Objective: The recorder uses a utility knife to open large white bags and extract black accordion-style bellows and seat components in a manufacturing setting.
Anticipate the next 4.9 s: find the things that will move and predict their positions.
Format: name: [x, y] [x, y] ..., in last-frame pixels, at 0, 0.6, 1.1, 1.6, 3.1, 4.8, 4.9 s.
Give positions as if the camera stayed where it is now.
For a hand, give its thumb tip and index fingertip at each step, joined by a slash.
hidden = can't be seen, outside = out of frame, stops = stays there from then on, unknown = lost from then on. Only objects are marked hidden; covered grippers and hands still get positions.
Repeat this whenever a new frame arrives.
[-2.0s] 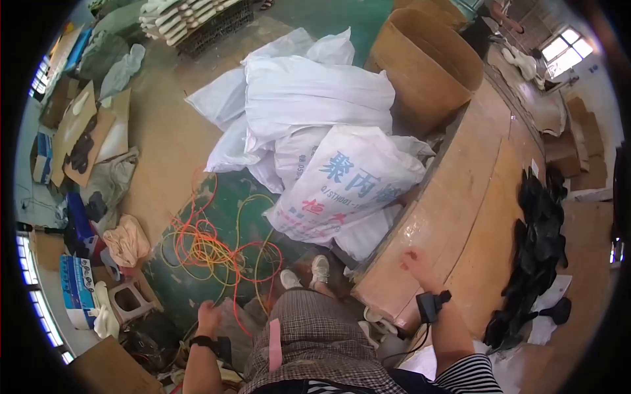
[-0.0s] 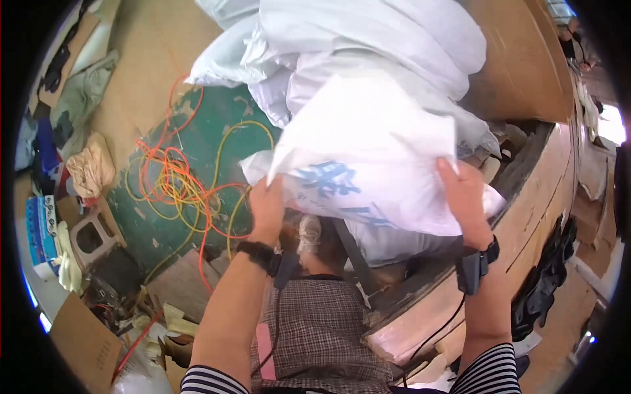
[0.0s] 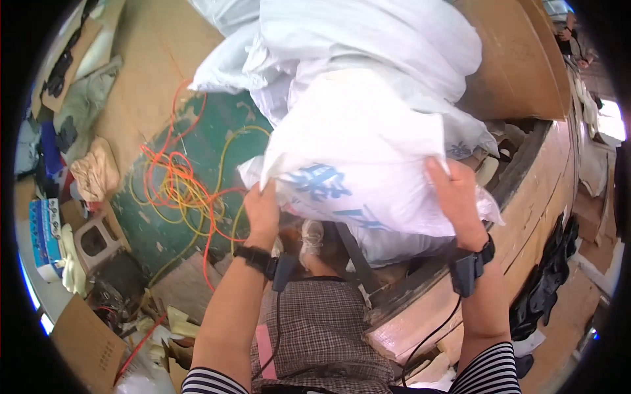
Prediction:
white woven sack with blue and red print: [357, 172] hidden [502, 363] [495, 336] [508, 327] [508, 320] [509, 316]

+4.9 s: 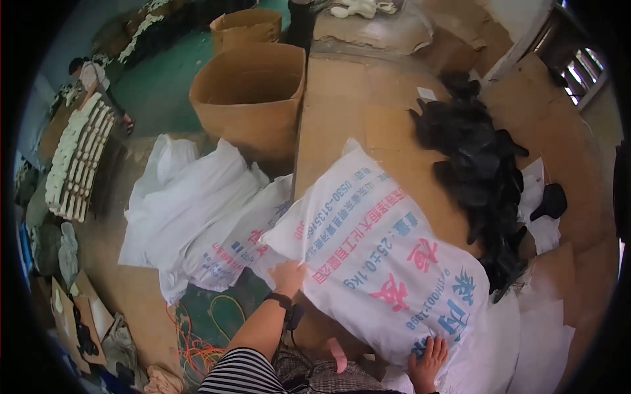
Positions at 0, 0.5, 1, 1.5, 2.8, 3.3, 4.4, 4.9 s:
white woven sack with blue and red print: [380, 261] [373, 260] [373, 262] [375, 261] [382, 269] [383, 270] [414, 307] [414, 307]
left hand: [304, 265]/[298, 269] [307, 264]/[301, 268] [305, 265]/[298, 270] [306, 266]/[299, 271] [293, 278]/[289, 282] [291, 274]/[286, 275] [361, 335]/[352, 331] [415, 344]/[397, 337]
right hand: [414, 357]/[431, 340] [418, 354]/[434, 336] [421, 352]/[435, 334] [422, 350]/[437, 333] [401, 363]/[420, 347] [396, 366]/[413, 349] outside outside

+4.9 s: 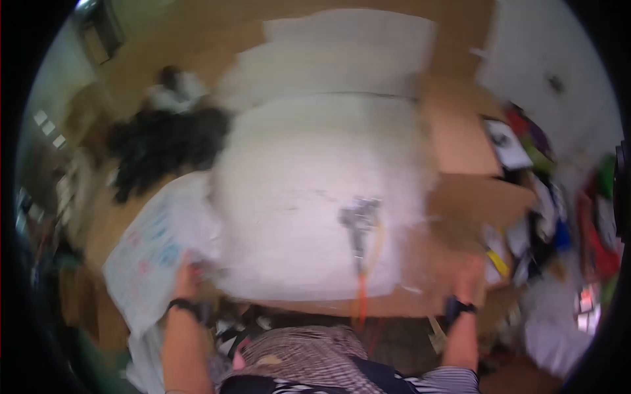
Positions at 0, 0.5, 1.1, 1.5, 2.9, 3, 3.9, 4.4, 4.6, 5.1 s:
white woven sack with blue and red print: [160, 246] [160, 246] [160, 246] [160, 246] [172, 257] [175, 257] [171, 258] [168, 256] [168, 252] [159, 263]
yellow-handled utility knife: [496, 261] [453, 255] [388, 244] [251, 253] [122, 300] [126, 296] [150, 307] [119, 311] [125, 308] [147, 289]
left hand: [187, 253]/[199, 263] [218, 292]/[220, 298] [162, 365]/[170, 358] unknown
right hand: [449, 261]/[454, 253] [421, 230]/[426, 219] [391, 249]/[392, 235] [278, 258]/[279, 245] [147, 304]/[139, 297] [149, 301]/[141, 294] [168, 312]/[162, 305] [138, 317]/[134, 311] [143, 311]/[142, 308] [173, 285]/[172, 283]

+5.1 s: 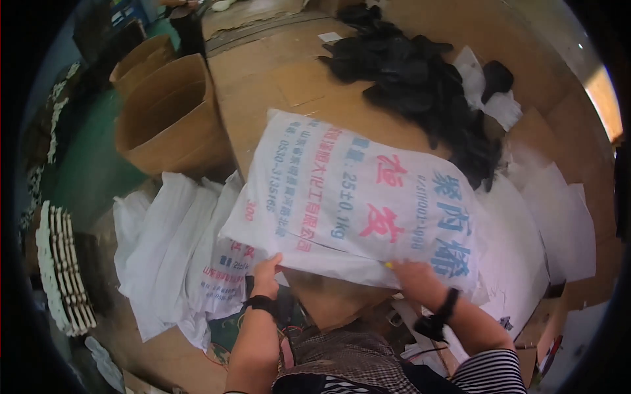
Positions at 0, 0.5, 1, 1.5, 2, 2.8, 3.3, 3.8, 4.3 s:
white woven sack with blue and red print: [355, 202] [361, 201] [369, 207] [375, 215] [399, 220] [393, 227] [415, 233] [414, 239] [405, 231]
yellow-handled utility knife: [388, 265] [384, 260] [422, 272] [470, 285] [461, 281] [470, 287] [490, 296] [476, 297] [471, 298]
left hand: [282, 253]/[282, 253] [341, 260]/[336, 247] [364, 289]/[362, 289] [352, 296]/[352, 294] [427, 299]/[426, 300] [435, 302]/[435, 301] [426, 311]/[424, 313] [416, 322]/[414, 323] [400, 322]/[398, 323]
right hand: [404, 276]/[403, 271] [400, 268]/[401, 267] [438, 277]/[439, 275] [481, 291]/[480, 287] [473, 286]/[472, 282] [478, 292]/[478, 285] [495, 300]/[494, 295] [484, 300]/[483, 299] [482, 298]/[478, 294]

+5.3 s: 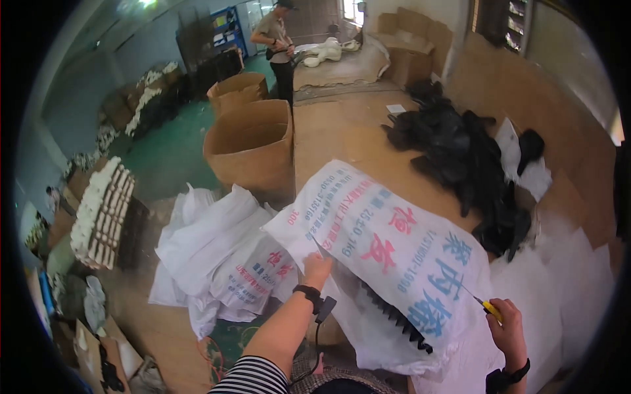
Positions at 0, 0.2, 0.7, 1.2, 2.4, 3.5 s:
white woven sack with blue and red print: [385, 256] [370, 252] [368, 240] [359, 233] [355, 231] [352, 190]
yellow-handled utility knife: [488, 307] [409, 251] [319, 253] [319, 260] [338, 162] [339, 150]
left hand: [333, 258]/[327, 258] [308, 248]/[301, 251] [296, 254]/[294, 259] [290, 254]/[288, 260] [280, 271]/[277, 277] [333, 175]/[331, 187]
right hand: [490, 316]/[493, 303] [418, 269]/[418, 254] [321, 263]/[327, 259] [331, 257]/[333, 257] [348, 159]/[343, 159] [346, 151]/[343, 151]

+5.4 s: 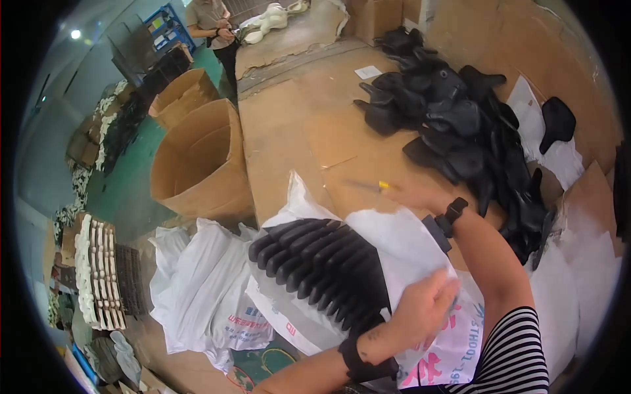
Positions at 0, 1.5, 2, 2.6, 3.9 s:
white woven sack with blue and red print: [404, 276] [497, 348] [508, 318] [520, 282] [475, 285]
yellow-handled utility knife: [380, 186] [509, 374] [487, 357] [509, 336] hidden
left hand: [449, 280]/[438, 285] [507, 342]/[511, 340] [529, 289]/[530, 289] [542, 234]/[542, 233] [383, 354]/[388, 344]
right hand: [388, 199]/[388, 194] [509, 381]/[513, 379] [504, 354]/[508, 353] [512, 338]/[514, 339] unknown

